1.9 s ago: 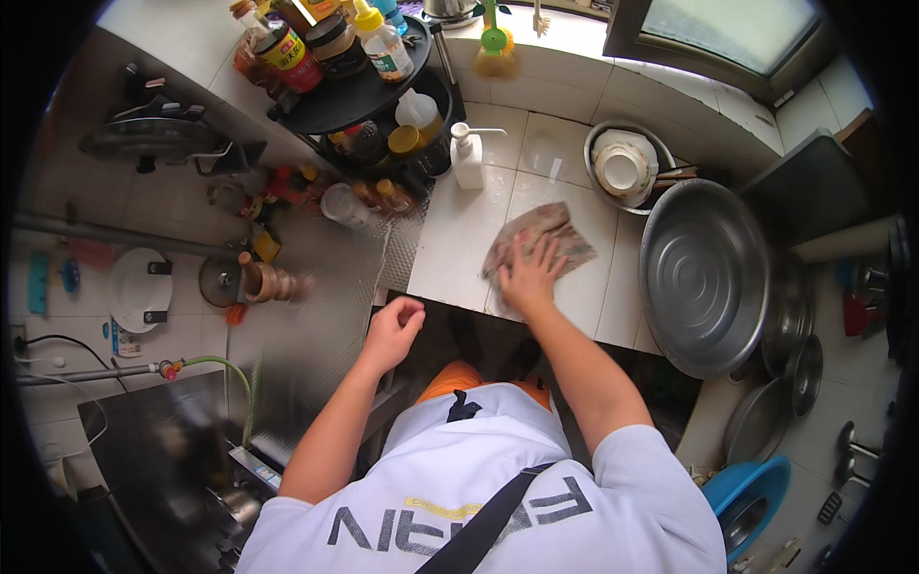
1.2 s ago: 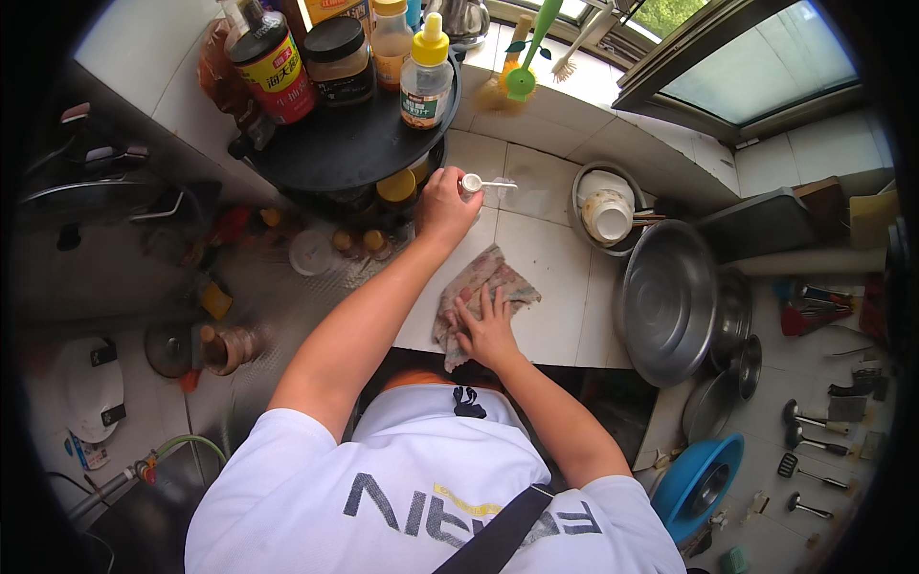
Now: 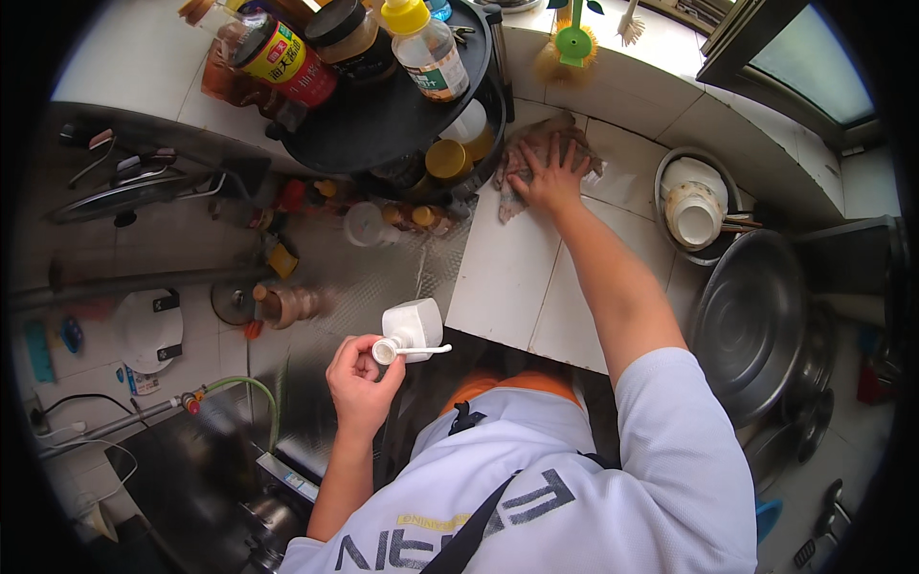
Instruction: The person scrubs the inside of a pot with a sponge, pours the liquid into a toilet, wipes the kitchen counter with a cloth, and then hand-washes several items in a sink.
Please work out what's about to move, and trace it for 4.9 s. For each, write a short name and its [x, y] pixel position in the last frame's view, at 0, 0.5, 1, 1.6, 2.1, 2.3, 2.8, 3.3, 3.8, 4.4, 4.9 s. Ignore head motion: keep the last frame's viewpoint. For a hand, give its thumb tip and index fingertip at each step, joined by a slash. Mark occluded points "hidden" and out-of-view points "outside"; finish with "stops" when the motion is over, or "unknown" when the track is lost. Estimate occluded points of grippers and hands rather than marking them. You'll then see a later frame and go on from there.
grey-pink cleaning cloth: [547, 158] [608, 154] [610, 233] [592, 208] [607, 150] [619, 192] [590, 171] [601, 235] [618, 167] [612, 155] [582, 212]
white pump bottle: [409, 330] [439, 328] [461, 277] [505, 245] [545, 155] [546, 151] [539, 138] stops
left hand: [405, 363]/[392, 353] [434, 364]/[422, 352] [462, 311]/[452, 294] [512, 270]/[503, 253] [558, 175]/[545, 162] [561, 156]/[547, 145] [551, 131]/[537, 122] [539, 276]/[537, 242] [465, 340]/[470, 328] [461, 345]/[464, 337] [474, 339]/[476, 332]
right hand: [519, 186]/[530, 148] [582, 158]/[618, 140] [587, 245]/[628, 225] [574, 235]/[601, 209] [591, 160]/[613, 137] [607, 208]/[631, 185] [565, 191]/[575, 161] [576, 254]/[607, 224] [592, 175]/[628, 156] [584, 166]/[612, 141] [559, 232]/[590, 198]

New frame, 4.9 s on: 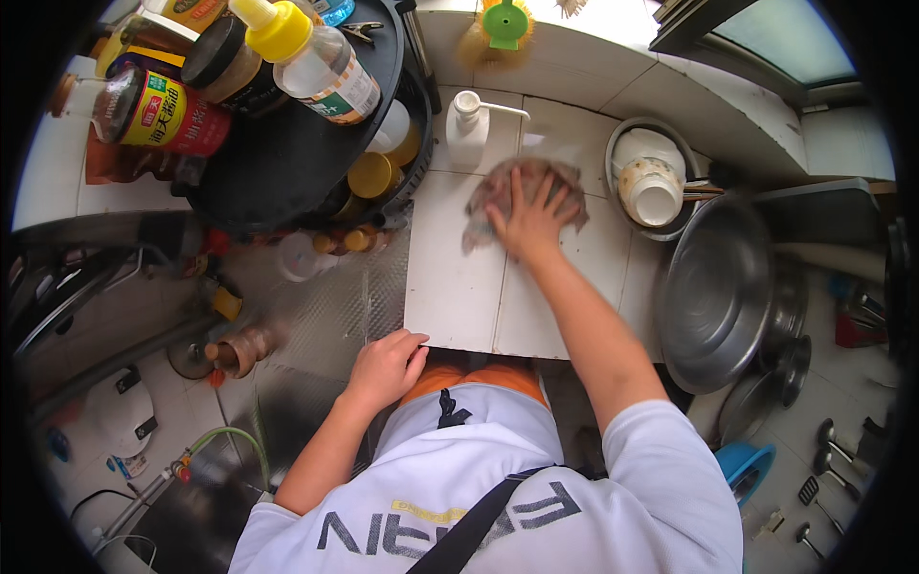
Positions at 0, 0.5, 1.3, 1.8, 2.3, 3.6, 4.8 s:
grey-pink cleaning cloth: [526, 198] [567, 222] [624, 328] [478, 271] [644, 326] [485, 375] [681, 559]
left hand: [431, 356]/[432, 348] [441, 364]/[440, 356] [404, 372]/[405, 362] [431, 418]/[431, 408] [427, 463]/[427, 455] [462, 461]/[464, 451] [687, 484]/[687, 477]
right hand: [504, 222]/[532, 182] [542, 247]/[573, 208] [617, 327]/[654, 328] [453, 327]/[469, 285] [630, 354]/[662, 338] [504, 406]/[490, 394] [680, 573]/[685, 562]

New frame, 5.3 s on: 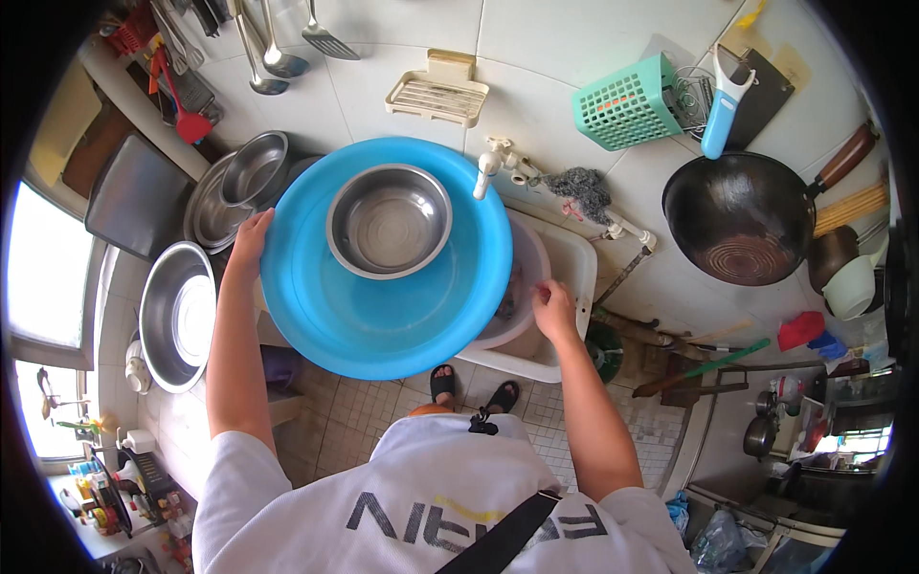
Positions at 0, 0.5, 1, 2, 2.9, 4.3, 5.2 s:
pale pink plastic basin: [495, 284] [507, 283] [513, 287] stops
white plastic faucet: [490, 164] [490, 164] [490, 164] [490, 164] [490, 164] [486, 163] [469, 161]
left hand: [281, 225]/[287, 228] [276, 221]/[273, 219] [272, 216]/[268, 213] [276, 214]/[273, 211] [294, 218]/[294, 218] [481, 209]/[467, 186] [463, 211]/[436, 186]
right hand: [543, 291]/[549, 287] [543, 303]/[543, 300] [538, 299]/[540, 296] [535, 297]/[537, 294] [560, 315]/[564, 312] [567, 310]/[573, 302] [577, 306]/[582, 298]

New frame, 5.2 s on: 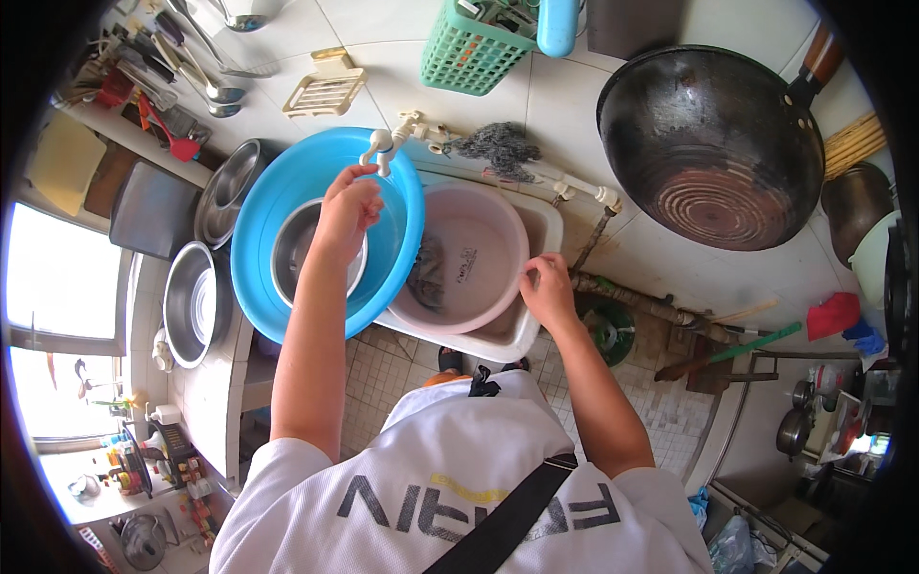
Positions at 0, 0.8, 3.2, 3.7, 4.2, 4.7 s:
grey-pink cleaning cloth: [428, 273] [428, 273] [428, 273] [428, 273] [428, 273] [452, 267]
left hand: [374, 192]/[357, 172] [340, 164]/[350, 169] [339, 170]/[348, 174] [324, 186]/[329, 185] [467, 278]/[461, 274] [467, 269]/[453, 265]
right hand: [533, 278]/[540, 270] [541, 278]/[547, 269] [536, 283]/[543, 273] [535, 283]/[542, 274] [526, 280]/[531, 270] [484, 274]/[495, 272]

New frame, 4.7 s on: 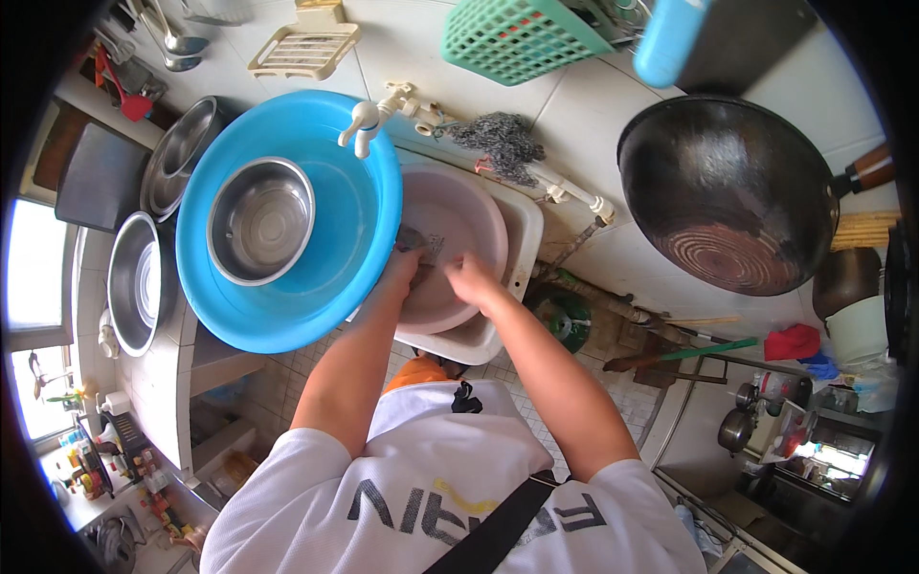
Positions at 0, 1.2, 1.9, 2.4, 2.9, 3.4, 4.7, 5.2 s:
grey-pink cleaning cloth: [414, 250] [424, 250] [411, 251] [402, 266] hidden hidden [420, 238] [417, 261]
left hand: [430, 253]/[414, 246] [425, 235]/[413, 239] [417, 237]/[406, 240] [441, 240]/[436, 249] [467, 237]/[468, 252] [448, 284]/[429, 273] [449, 236]/[442, 239] [445, 239]/[439, 242]
right hand: [452, 264]/[462, 260] [449, 248]/[449, 254] [445, 241]/[454, 233] [435, 233]/[422, 247] [457, 230]/[435, 247] [461, 239]/[441, 253] [445, 230]/[433, 240] [457, 240]/[449, 255]

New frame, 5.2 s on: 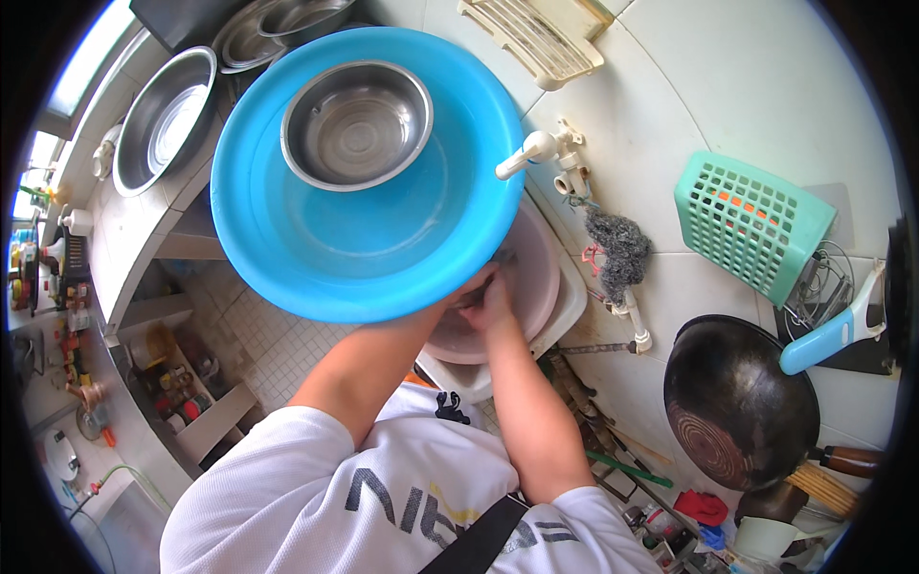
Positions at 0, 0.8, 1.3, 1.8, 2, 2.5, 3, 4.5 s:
grey-pink cleaning cloth: [485, 284] [504, 265] [479, 290] [480, 289] [492, 300] [475, 292] [484, 289] [490, 300]
left hand: [511, 269]/[500, 265] [512, 269]/[502, 265] [509, 271]/[499, 266] [500, 268]/[489, 263] [517, 272]/[506, 266] [492, 266]/[482, 261] [494, 269]/[484, 263] [514, 273]/[503, 265]
right hand: [517, 275]/[497, 278] [516, 256]/[492, 252] [505, 273]/[484, 276] [509, 281]/[490, 287] [515, 267]/[491, 268] [504, 273]/[482, 277] [516, 280]/[492, 280] [518, 271]/[494, 272]

